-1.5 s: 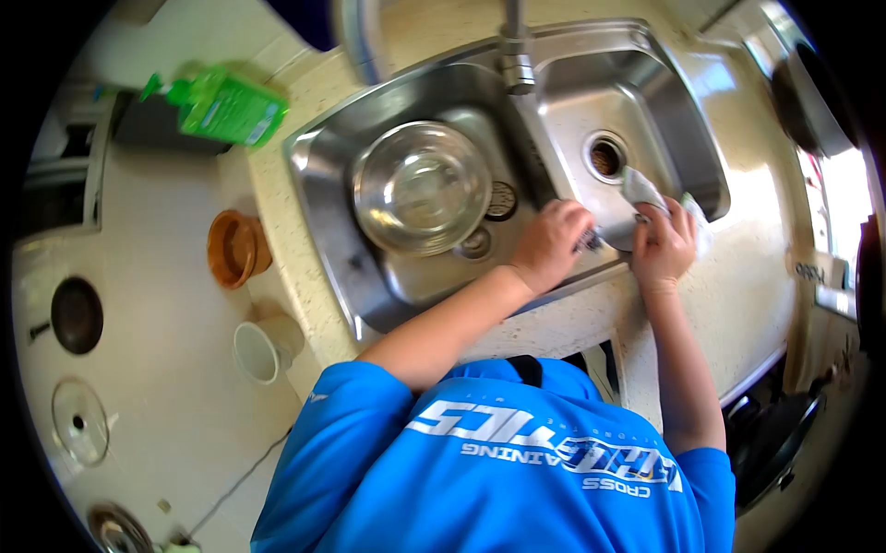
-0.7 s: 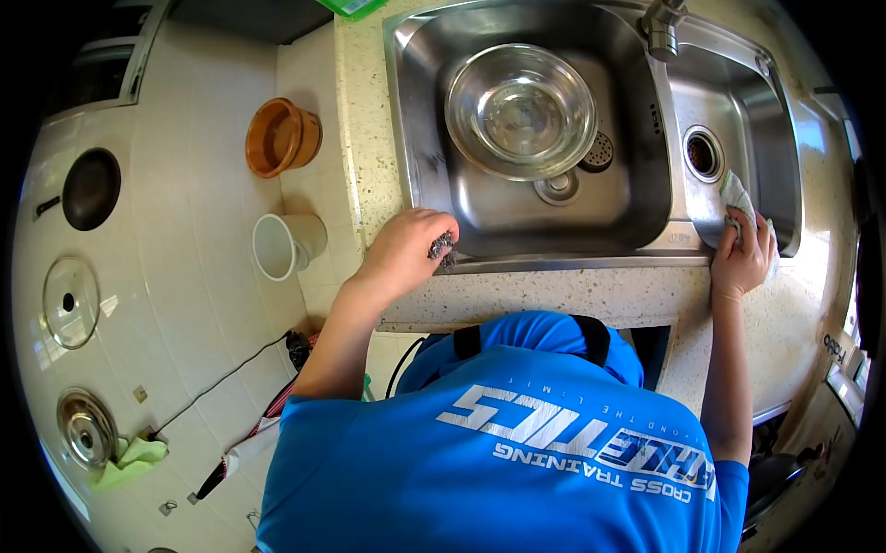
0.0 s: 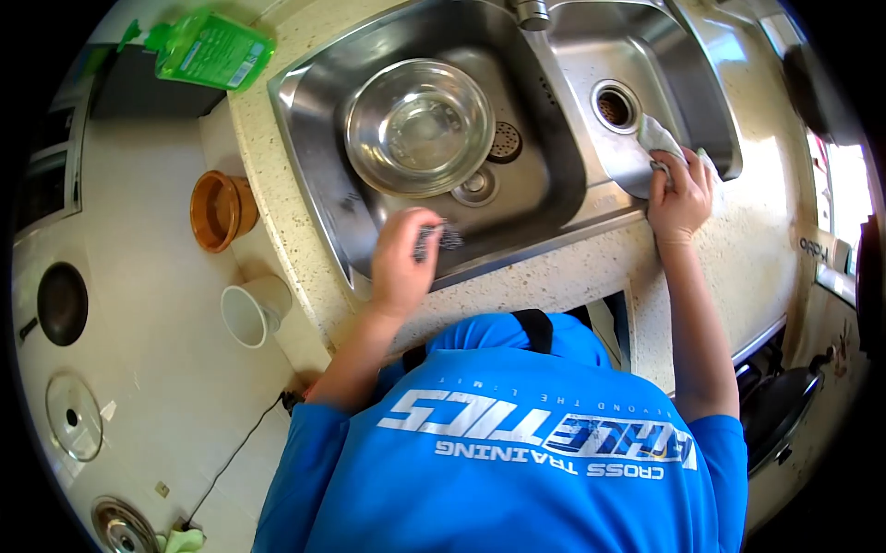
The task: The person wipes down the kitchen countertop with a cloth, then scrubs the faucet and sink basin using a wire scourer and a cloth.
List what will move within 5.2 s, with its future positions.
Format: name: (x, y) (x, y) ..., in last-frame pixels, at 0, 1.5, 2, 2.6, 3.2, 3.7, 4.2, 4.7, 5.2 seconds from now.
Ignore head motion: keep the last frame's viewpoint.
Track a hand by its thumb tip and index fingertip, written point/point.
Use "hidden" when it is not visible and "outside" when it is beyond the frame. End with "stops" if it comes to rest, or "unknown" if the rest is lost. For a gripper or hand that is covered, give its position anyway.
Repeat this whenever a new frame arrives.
white wiping cloth: (670, 149) (754, 196) (682, 187) (753, 135) (588, 18) (559, 28) (614, 149) (597, 149) (575, 137)
steel wire scourer: (436, 239) (401, 255) (408, 253) (407, 253) (408, 254) (408, 255) (404, 256) (405, 258) (400, 252)
left hand: (436, 232)/(433, 222) (403, 245)/(400, 242) (408, 245)/(404, 242) (408, 244)/(405, 240) (408, 244)/(405, 238) (410, 245)/(406, 241) (405, 247)/(401, 245) (405, 248)/(401, 245) (403, 241)/(396, 238)
right hand: (665, 169)/(658, 156) (733, 186)/(741, 169) (661, 213)/(667, 183) (743, 120)/(753, 117) outside (557, 60)/(545, 35) (603, 196)/(587, 179) (589, 190)/(574, 161) (557, 179)/(549, 154)

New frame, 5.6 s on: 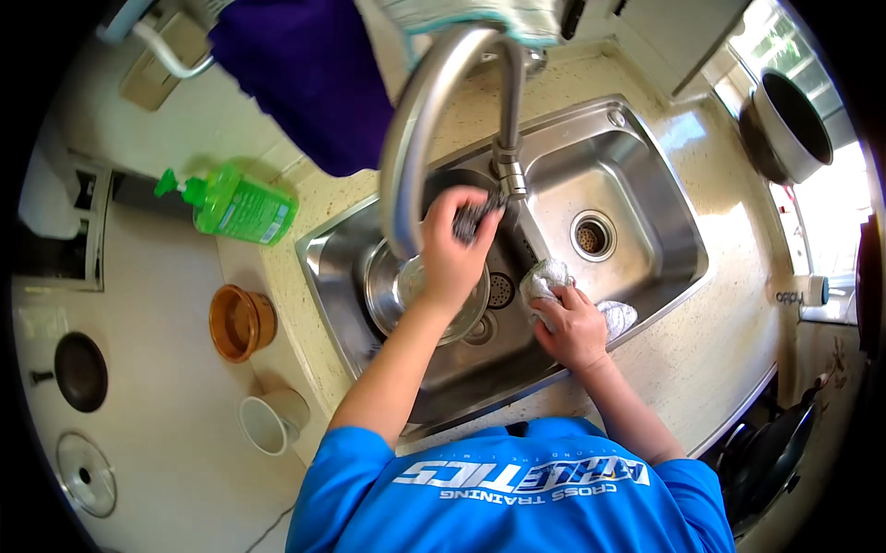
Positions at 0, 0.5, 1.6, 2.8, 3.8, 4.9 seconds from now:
white wiping cloth: (558, 289) (563, 288) (562, 289) (559, 288) (571, 327) (571, 327)
steel wire scourer: (473, 217) (455, 181) (478, 173) (490, 164) (526, 265) (537, 178)
left hand: (497, 212)/(479, 202) (469, 165)/(452, 161) (495, 163)/(477, 154) (510, 164)/(494, 158) (542, 270)/(520, 244) (510, 144)/(502, 130)
right hand: (543, 321)/(538, 303) (546, 319)/(544, 304) (548, 320)/(544, 303) (544, 321)/(540, 302) (537, 257)/(530, 235) (526, 164)/(530, 157)

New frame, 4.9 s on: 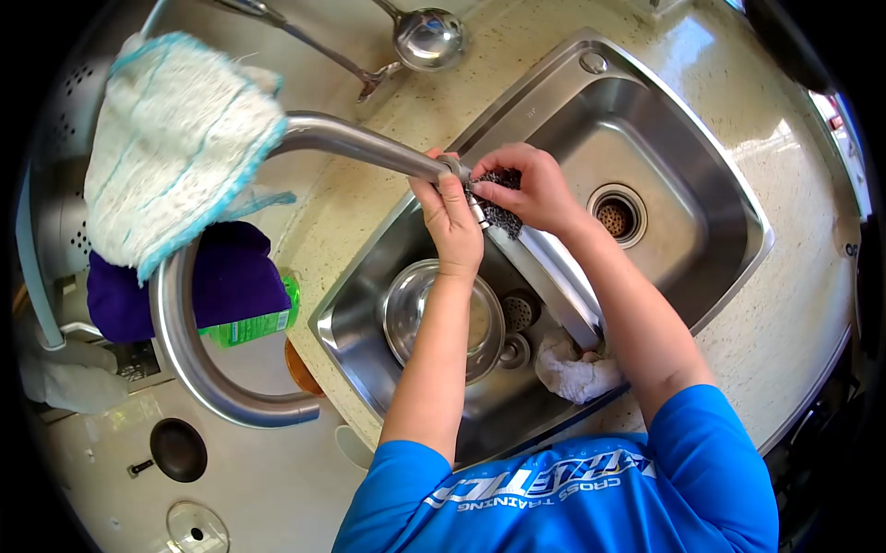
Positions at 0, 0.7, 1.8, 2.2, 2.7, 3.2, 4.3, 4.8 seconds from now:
steel wire scourer: (501, 198) (500, 201) (497, 204) (500, 204) (496, 201) (500, 203) (494, 205) (509, 216)
left hand: (445, 175)/(438, 153) (441, 177)/(430, 151) (442, 179)/(429, 152) (439, 178)/(432, 153) (437, 178)/(429, 153) (436, 179)/(430, 154) (433, 180)/(430, 153) (417, 184)/(422, 148)
right hand: (480, 186)/(485, 173) (481, 188)/(480, 175) (477, 183)/(478, 173) (477, 184)/(478, 173) (475, 174)/(480, 163) (478, 182)/(482, 170) (469, 187)/(472, 172) (477, 203)/(479, 190)

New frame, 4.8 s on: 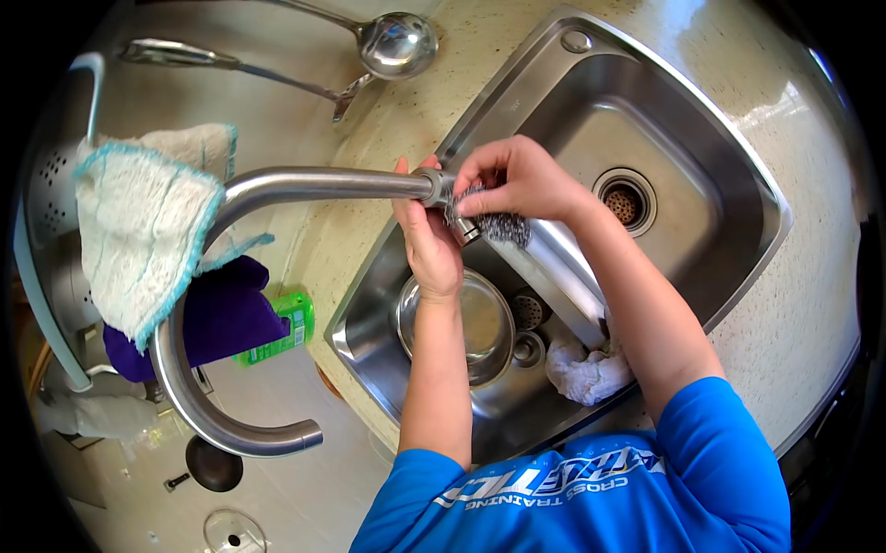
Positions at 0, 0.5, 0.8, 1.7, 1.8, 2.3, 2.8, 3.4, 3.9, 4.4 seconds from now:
steel wire scourer: (496, 221) (527, 195) (535, 188) (499, 291) (500, 318) (403, 207) (430, 215) (464, 226) (458, 222) (452, 230)
left hand: (397, 200)/(402, 160) (473, 255)/(417, 171) (496, 238)/(436, 171) (509, 301)/(459, 272) (490, 320)/(450, 298) (405, 215)/(398, 207) (444, 243)/(442, 238) (482, 247)/(485, 241) (476, 236)/(467, 227) (451, 223)/(438, 219)
right hand: (460, 212)/(463, 198) (485, 179)/(494, 171) (495, 174)/(500, 165) (503, 261)/(503, 244) (510, 282)/(498, 267) (461, 229)/(453, 188) (458, 231)/(445, 190) (464, 225)/(459, 185) stops

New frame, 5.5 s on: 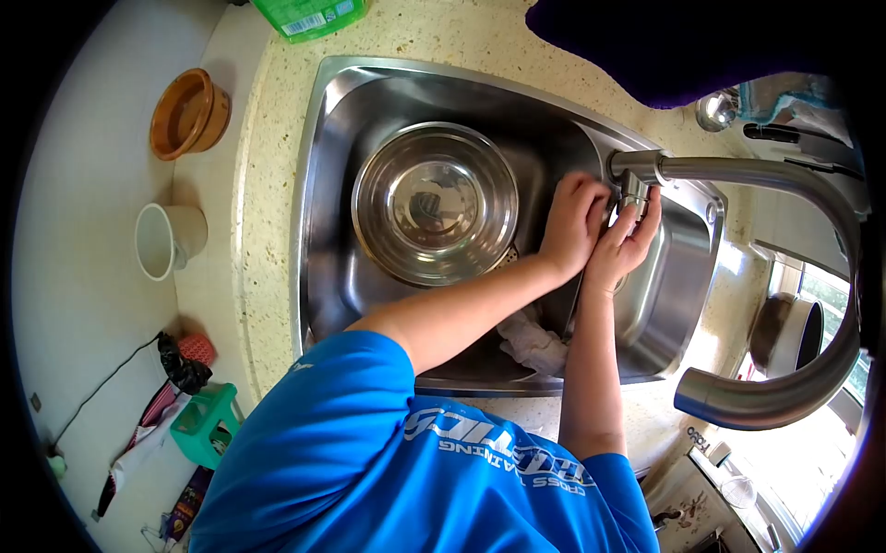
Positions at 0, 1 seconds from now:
left hand: (600, 204)/(603, 196) (566, 285)/(567, 272)

